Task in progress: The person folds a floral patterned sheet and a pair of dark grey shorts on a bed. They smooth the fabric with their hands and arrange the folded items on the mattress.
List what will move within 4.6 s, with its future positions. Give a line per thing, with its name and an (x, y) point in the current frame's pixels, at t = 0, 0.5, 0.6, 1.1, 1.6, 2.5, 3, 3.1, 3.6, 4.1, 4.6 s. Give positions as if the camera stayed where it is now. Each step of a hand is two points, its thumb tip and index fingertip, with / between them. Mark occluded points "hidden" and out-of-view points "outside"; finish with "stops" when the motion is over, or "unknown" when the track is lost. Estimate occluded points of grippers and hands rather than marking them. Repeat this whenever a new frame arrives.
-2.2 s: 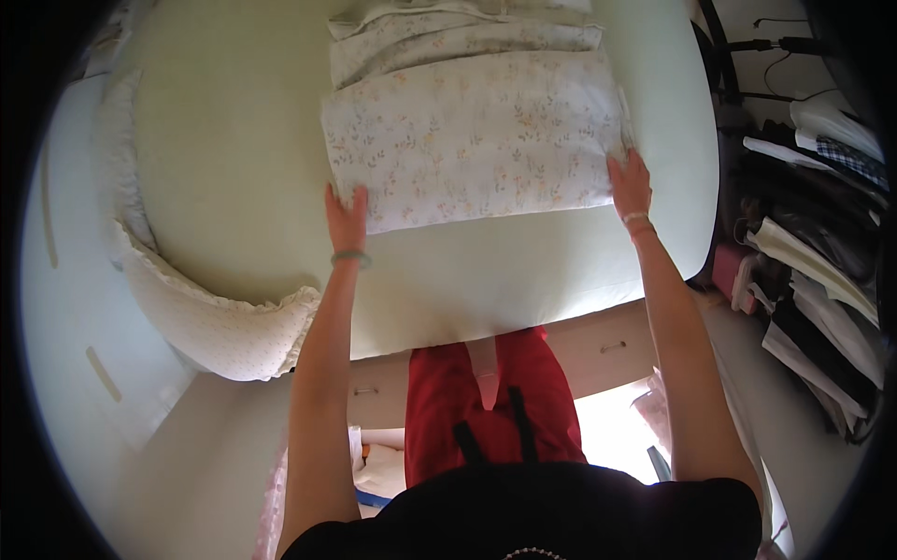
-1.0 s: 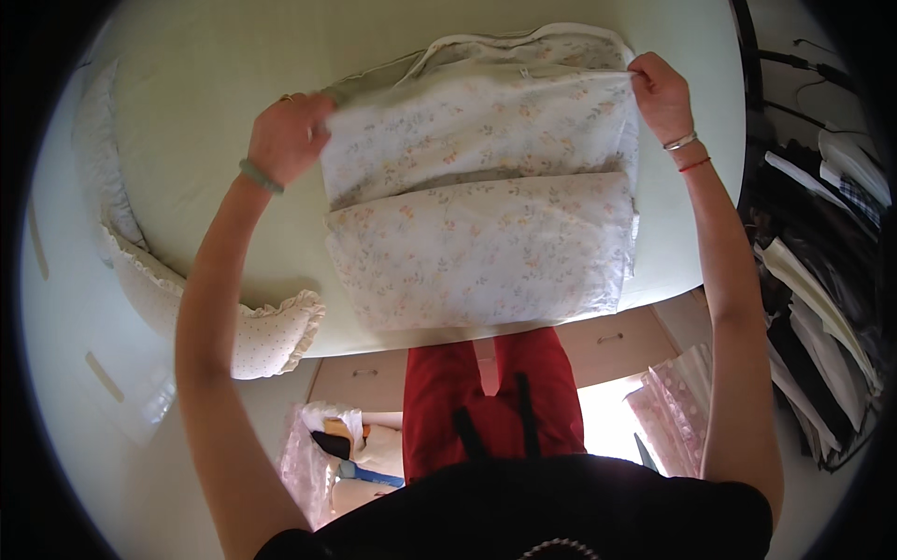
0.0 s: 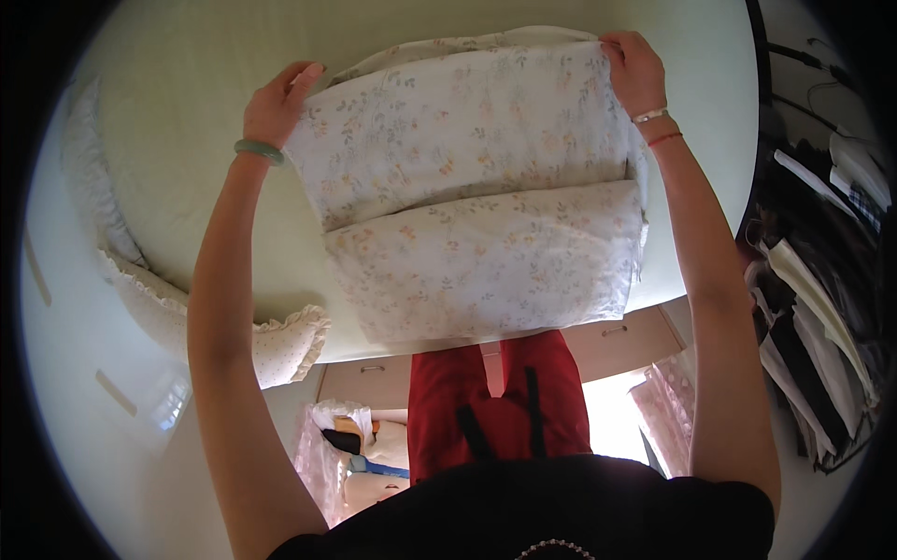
floral patterned sheet: (479, 189) (479, 189) (480, 186) (483, 193) (489, 267) (481, 215) (484, 214) (482, 178) (475, 132) (473, 127) (463, 119)
left hand: (313, 74)/(310, 74) (410, 141)/(423, 106) (374, 123)/(379, 87) (374, 259)/(354, 220) (407, 441)/(412, 416) (370, 321)/(344, 299) (306, 305)/(299, 288) (251, 248)/(252, 229) (424, 146)/(413, 103) (313, 143)/(291, 130) (261, 126)/(257, 114)
right hand: (607, 44)/(605, 40) (490, 131)/(469, 93) (524, 95)/(509, 60) (585, 225)/(595, 175) (605, 415)/(595, 386) (626, 271)/(641, 253) (685, 232)/(677, 227) (712, 173)/(697, 166) (489, 125)/(487, 78) (645, 120)/(657, 106) (662, 81)/(670, 74)

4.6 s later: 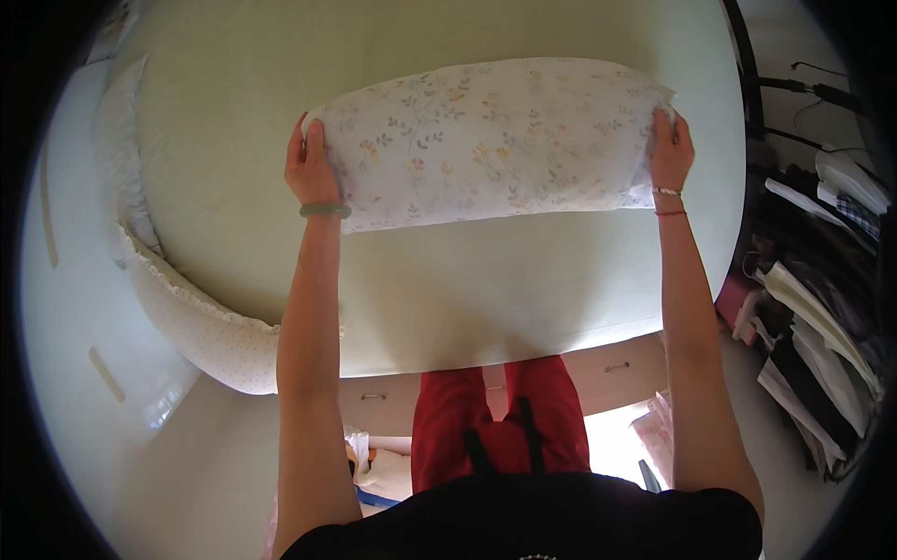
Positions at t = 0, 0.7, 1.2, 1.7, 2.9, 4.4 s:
floral patterned sheet: (491, 144) (478, 156) (238, 224) (248, 222) (267, 193) (227, 217)
left hand: (316, 126)/(311, 117) (356, 148)/(355, 167) (139, 145)/(128, 148) (333, 278)/(300, 259) (218, 195)/(229, 193) (208, 254)/(218, 248)
right hand: (657, 116)/(665, 111) (627, 134)/(600, 142) (358, 249)/(342, 253) (351, 244)/(367, 226) (316, 244)/(318, 239) (226, 194)/(253, 141)

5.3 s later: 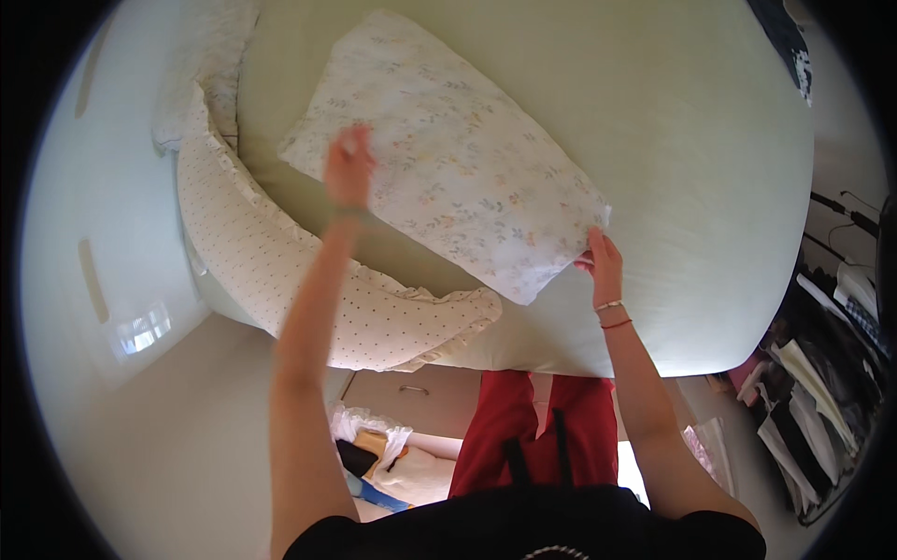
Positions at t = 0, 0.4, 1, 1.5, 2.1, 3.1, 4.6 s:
floral patterned sheet: (446, 161) (441, 169) (450, 149) (385, 156) (396, 155) stops
left hand: (358, 137)/(355, 134) (315, 56)/(302, 80) (298, 126)/(276, 137) (241, 106)/(224, 111) (590, 138)/(596, 107) (652, 229)/(667, 205) (711, 354)/(721, 339)
right hand: (586, 227)/(577, 232) (578, 237)/(568, 248) (550, 225)/(553, 218) (462, 272)/(479, 249) (603, 161)/(609, 122) (669, 190)/(687, 170) (750, 287)/(751, 280)

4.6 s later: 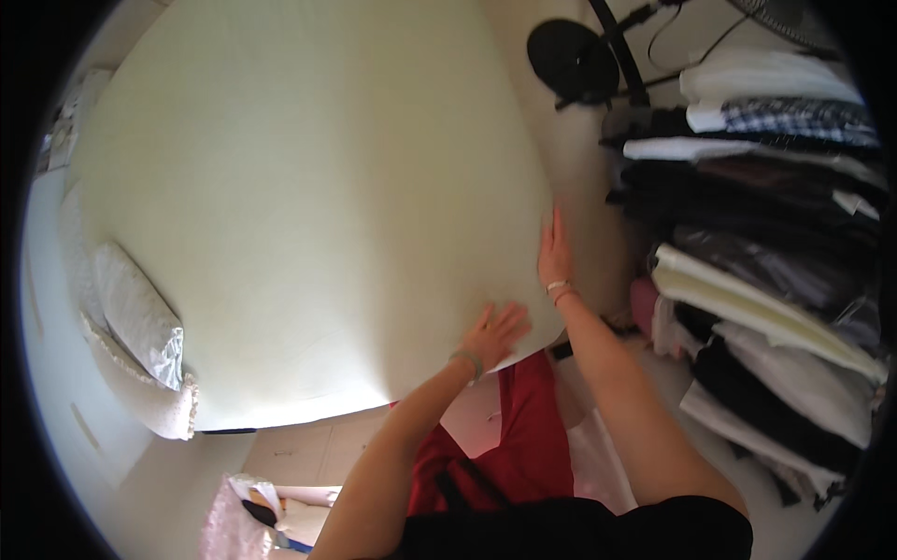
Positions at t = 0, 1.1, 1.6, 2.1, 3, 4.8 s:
left hand: (515, 352)/(527, 325) (381, 154)/(350, 141) (561, 128)/(547, 103) (365, 81)/(333, 74) outside outside
right hand: (546, 228)/(556, 216) (328, 119)/(310, 95) (489, 1)/outside (316, 54)/(296, 38) outside outside

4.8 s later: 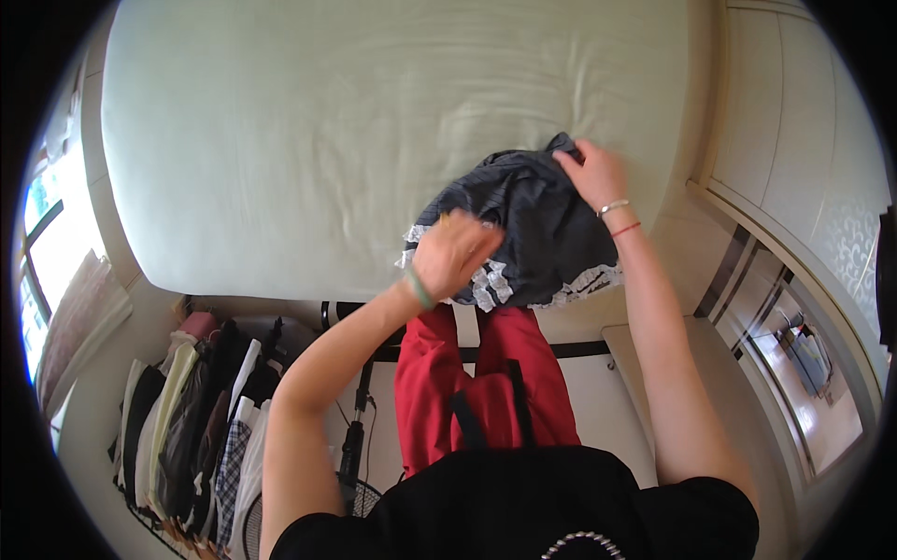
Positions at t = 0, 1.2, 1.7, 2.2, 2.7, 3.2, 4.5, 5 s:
dark grey shorts with lace trim: (526, 231) (513, 226) (490, 278) (550, 355) (573, 366) (576, 379) (313, 248) (293, 242)
left hand: (491, 240)/(492, 235) (547, 239)/(564, 209) (553, 393)/(556, 384) (490, 481)/(479, 494) (486, 485)/(482, 482) (609, 472)/(611, 439) (324, 348)/(318, 320) (363, 284)/(346, 259)
right hand: (557, 157)/(567, 152) (562, 225)/(566, 215) (566, 331)/(561, 311) (653, 381)/(670, 365) (685, 414)/(704, 412) (608, 475)/(635, 400) (285, 176)/(283, 168) (380, 248)/(353, 219)

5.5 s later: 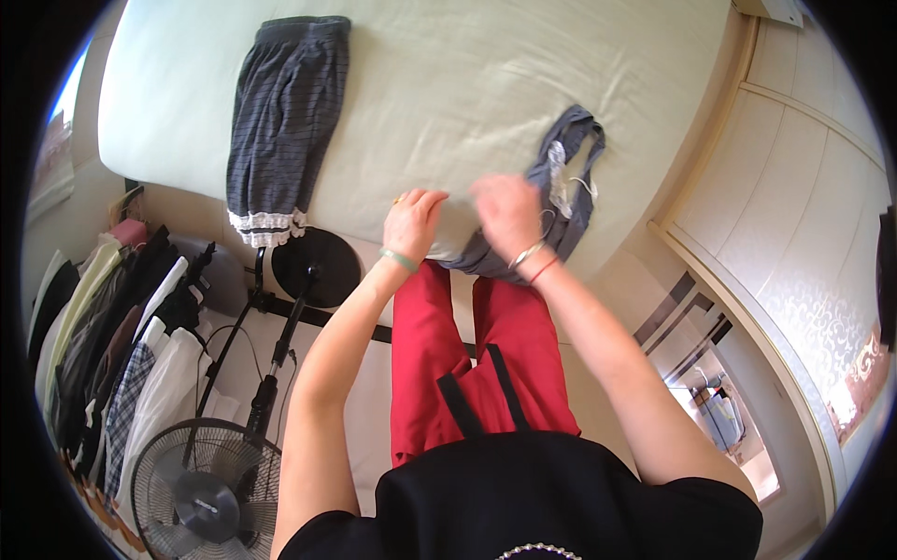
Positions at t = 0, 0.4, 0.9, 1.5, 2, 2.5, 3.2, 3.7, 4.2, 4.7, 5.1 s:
grey camisole with bow print: (549, 217) (541, 224) (562, 239) (555, 273) (552, 363) (559, 434) (554, 463) (495, 330) (362, 172) (377, 127) (372, 132)
left hand: (437, 208)/(442, 195) (555, 195)/(551, 186) (574, 151)/(563, 124) (562, 308)/(557, 310) (506, 405)/(521, 390) (483, 498)/(457, 462) (482, 362)/(514, 340) (335, 320)/(341, 286) (310, 302)/(312, 286) (343, 235)/(344, 240) (350, 186)/(328, 180)
right hand: (482, 202)/(480, 197) (575, 176)/(583, 174) (588, 148)/(575, 143) (592, 295)/(586, 297) (628, 366)/(622, 373) (630, 421)/(632, 381) (606, 489)/(605, 484) (767, 286)/(750, 271) outside outside outside

